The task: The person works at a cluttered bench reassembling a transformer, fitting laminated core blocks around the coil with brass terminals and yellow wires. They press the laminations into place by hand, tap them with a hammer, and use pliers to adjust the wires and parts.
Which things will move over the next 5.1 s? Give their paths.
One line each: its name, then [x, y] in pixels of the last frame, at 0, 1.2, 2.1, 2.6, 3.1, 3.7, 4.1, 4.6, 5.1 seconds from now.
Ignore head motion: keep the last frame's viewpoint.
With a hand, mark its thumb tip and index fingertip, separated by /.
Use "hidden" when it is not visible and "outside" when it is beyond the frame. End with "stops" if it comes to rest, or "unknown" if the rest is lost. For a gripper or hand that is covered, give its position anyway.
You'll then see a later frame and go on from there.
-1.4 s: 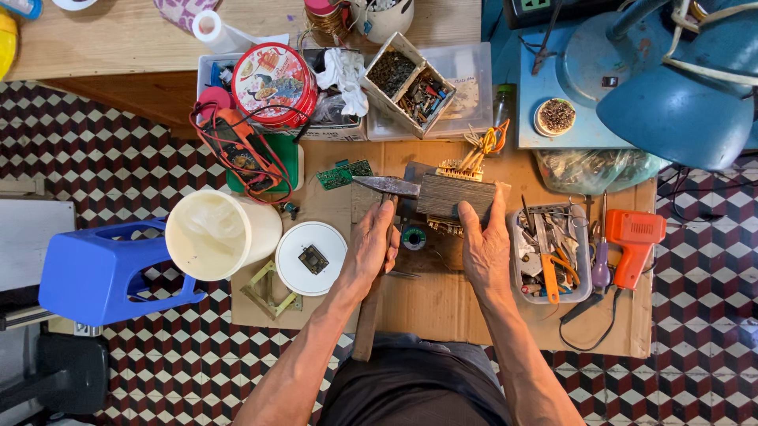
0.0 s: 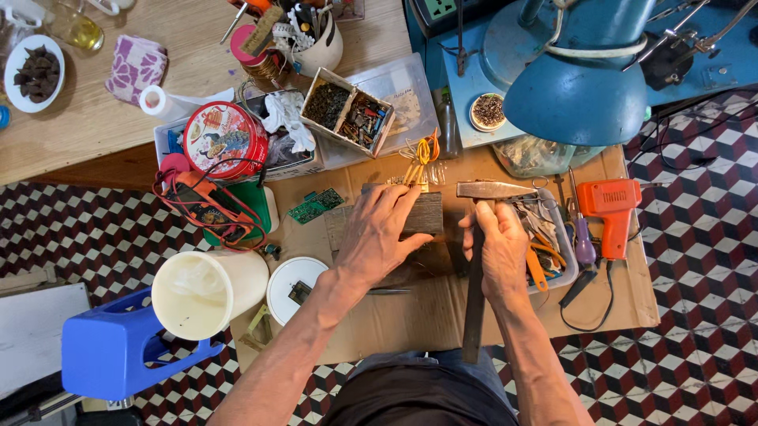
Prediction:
hammer: [480, 246] [471, 305] [460, 298] stops
thin steel lamination strip: hidden hidden [381, 294] [402, 257] [355, 219] [416, 238] [422, 226] [415, 215] [416, 217]
left hand: [428, 239]/[416, 186] [425, 242]/[414, 184] [380, 304]/[368, 273] [389, 249]/[395, 239] [364, 219]/[366, 216] [389, 245]/[382, 240] [408, 231]/[414, 211] [401, 221]/[404, 207] [402, 223]/[405, 209]
right hand: [482, 206]/[474, 217] [451, 290]/[450, 273] [491, 255]/[480, 266] [423, 277]/[424, 266] [451, 207]/[452, 202] [449, 232]/[436, 233] [443, 230]/[436, 223] [432, 222]/[430, 217] [432, 226]/[428, 225]

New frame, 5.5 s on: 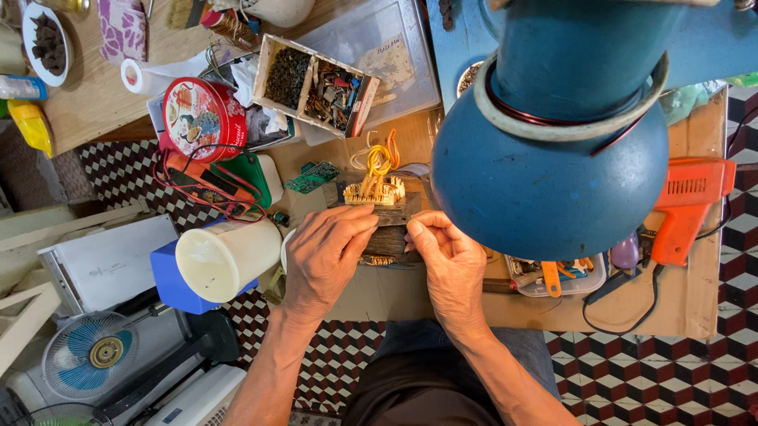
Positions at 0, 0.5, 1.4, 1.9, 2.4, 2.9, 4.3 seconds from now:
thin steel lamination strip: [392, 219] [374, 212] [270, 277] [326, 265] [346, 287] [383, 212] [384, 214]
thin steel lamination strip: [458, 239] [458, 239] [450, 242] [436, 237] [436, 237] hidden hidden
left hand: [372, 227]/[368, 218] [357, 225]/[351, 217] [267, 293]/[271, 287] [325, 276]/[330, 262] [344, 298]/[346, 284] [363, 226]/[357, 216] [361, 229]/[362, 218]
right hand: [414, 226]/[407, 225] [524, 235]/[504, 235] [449, 240]/[462, 236] [452, 238]/[449, 247] [471, 271]/[469, 258] [429, 243]/[432, 227] [386, 254]/[417, 220]

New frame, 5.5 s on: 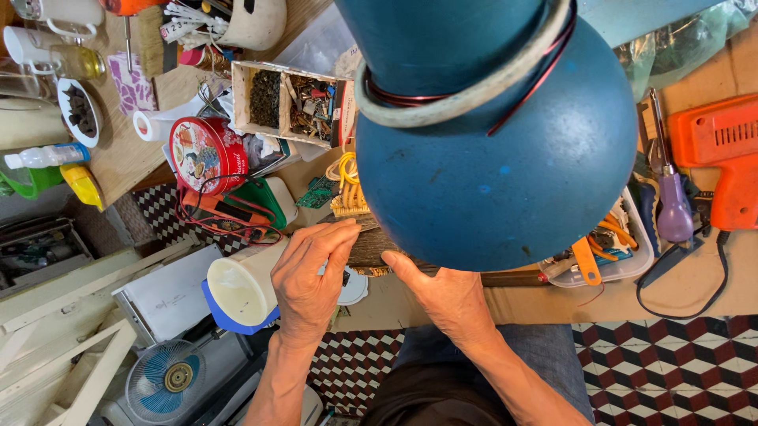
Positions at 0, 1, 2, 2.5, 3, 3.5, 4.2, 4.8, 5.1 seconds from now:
transformer with yellow wires: [367, 237] [371, 230] [360, 230] [368, 232] [368, 231] [369, 232] [369, 230] [354, 216] [350, 203]
thin steel lamination strip: hidden [387, 228] [422, 225] [439, 224] [439, 224] [437, 224] [416, 222] [417, 186] [416, 166]
left hand: [350, 237]/[351, 226] [367, 246]/[366, 233] [357, 244]/[310, 206] [379, 249]/[335, 211] [378, 246]/[344, 208] [380, 246]/[347, 209] [380, 244]/[346, 208] [401, 225]/[290, 180] [384, 180]/[283, 169]
right hand: [388, 259]/[405, 234] [419, 225]/[416, 209] [434, 215]/[436, 206] [421, 219]/[414, 206] [419, 219]/[413, 205] [420, 219]/[413, 204] [440, 214]/[405, 203] [448, 209]/[432, 174] [462, 177]/[451, 168]

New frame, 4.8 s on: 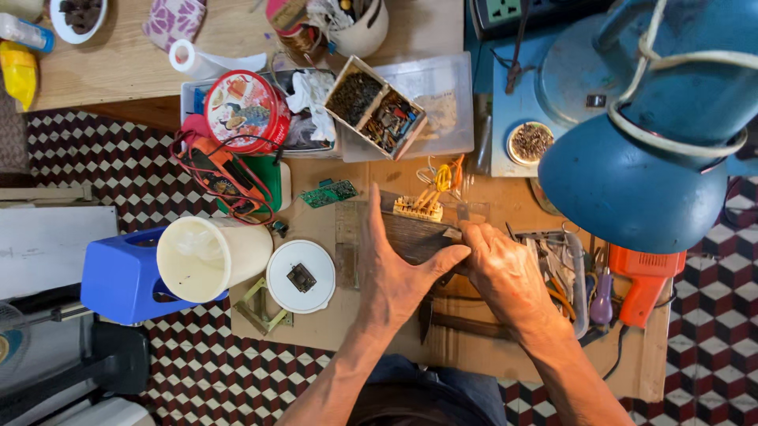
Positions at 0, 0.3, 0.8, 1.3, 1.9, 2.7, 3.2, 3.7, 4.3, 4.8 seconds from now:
transformer with yellow wires: [417, 237] [412, 226] [423, 227] [430, 229] [430, 225] [419, 239] [417, 240] [412, 243] [400, 253] [398, 253]
thin steel lamination strip: hidden hidden hidden hidden hidden [451, 285] [474, 292] [497, 274] [465, 264] [463, 259]
left hand: [461, 257]/[371, 188] [453, 220]/[371, 178] [445, 218]/[380, 184] [435, 211]/[384, 183] [423, 204]/[383, 176] [413, 221]/[392, 196] [411, 222]/[390, 197] [405, 225]/[392, 203] [392, 234]/[383, 211] [391, 233]/[380, 210]
right hand: [467, 260]/[469, 230] [482, 241]/[478, 231] [473, 216]/[473, 216] [471, 213]/[477, 214] [462, 209]/[477, 213] [450, 270]/[483, 275] [470, 285]/[487, 284] [485, 282]/[489, 281] [459, 264]/[465, 253] [460, 259]/[460, 249]

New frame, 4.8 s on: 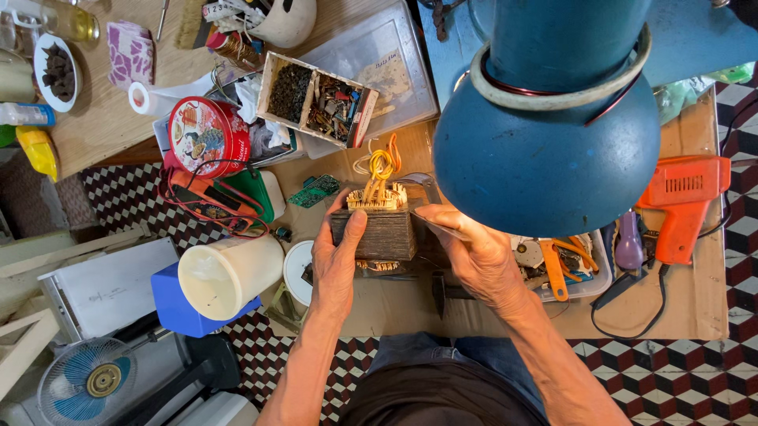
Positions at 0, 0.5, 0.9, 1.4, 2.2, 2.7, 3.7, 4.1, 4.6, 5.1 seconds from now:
transformer with yellow wires: [375, 233] [376, 234] [377, 232] [374, 218] [395, 207] [393, 205] [381, 230] stops
thin steel lamination strip: [438, 226] [436, 241] [411, 222] [376, 197] hidden hidden hidden hidden hidden hidden
thin steel lamination strip: hidden hidden hidden hidden hidden hidden [452, 198] [445, 215] [449, 228] [439, 225]
left hand: [356, 216]/[350, 191] [356, 216]/[349, 192] [359, 214]/[350, 189] [381, 223]/[343, 182] [384, 191]/[356, 175] [373, 187]/[357, 169] [359, 213]/[354, 191] stops
right hand: [436, 226]/[430, 216] [431, 236]/[425, 219] [435, 227]/[414, 207] [418, 221]/[396, 194] [431, 183]/[438, 179] [423, 181]/[439, 177] [449, 218]/[461, 217] [455, 219]/[450, 209] [437, 230]/[433, 213] [431, 226]/[417, 209]

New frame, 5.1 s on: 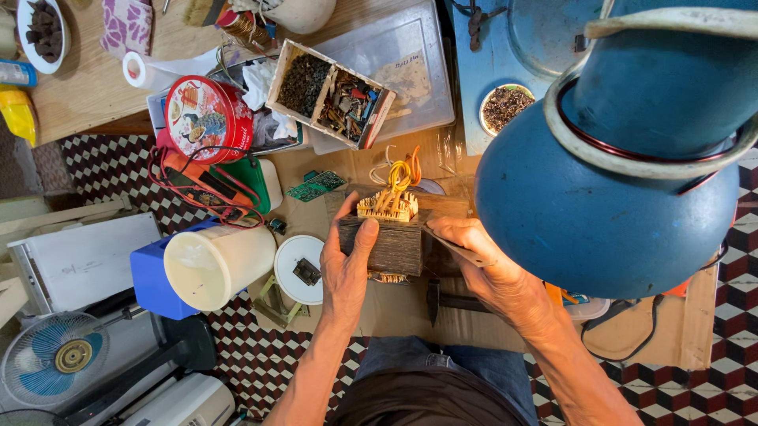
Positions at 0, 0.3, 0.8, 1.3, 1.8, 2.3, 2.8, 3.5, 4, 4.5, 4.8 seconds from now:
transformer with yellow wires: [383, 244] [385, 243] [382, 241] [388, 240] [389, 236] [384, 244] [378, 252] [405, 219] [391, 215] [374, 229] [374, 229]
thin steel lamination strip: [454, 246] [444, 247] [412, 242] hidden hidden hidden hidden hidden hidden hidden hidden
orange-handled knife: [554, 295] [554, 295] [554, 295] [554, 295] [554, 295] [554, 295] [554, 295] [554, 393] [577, 363] [610, 329] [600, 323]
left hand: [368, 225]/[358, 196] [370, 224]/[360, 195] [409, 268]/[329, 205] [383, 220]/[340, 191] [376, 215]/[351, 187] [370, 222]/[361, 200] [361, 229]/[354, 203] [395, 197]/[377, 166] [384, 189]/[339, 151] [509, 315]/[496, 293] [536, 289]/[504, 265]
right hand: [443, 245]/[433, 229] [460, 256]/[437, 230] [456, 230]/[448, 205] [411, 222]/[415, 209] [410, 215]/[416, 206] [453, 308]/[461, 285] [478, 309]/[482, 298] [569, 341]/[580, 321] [549, 304]/[553, 291] [585, 289]/[584, 284] [557, 301]/[555, 296]

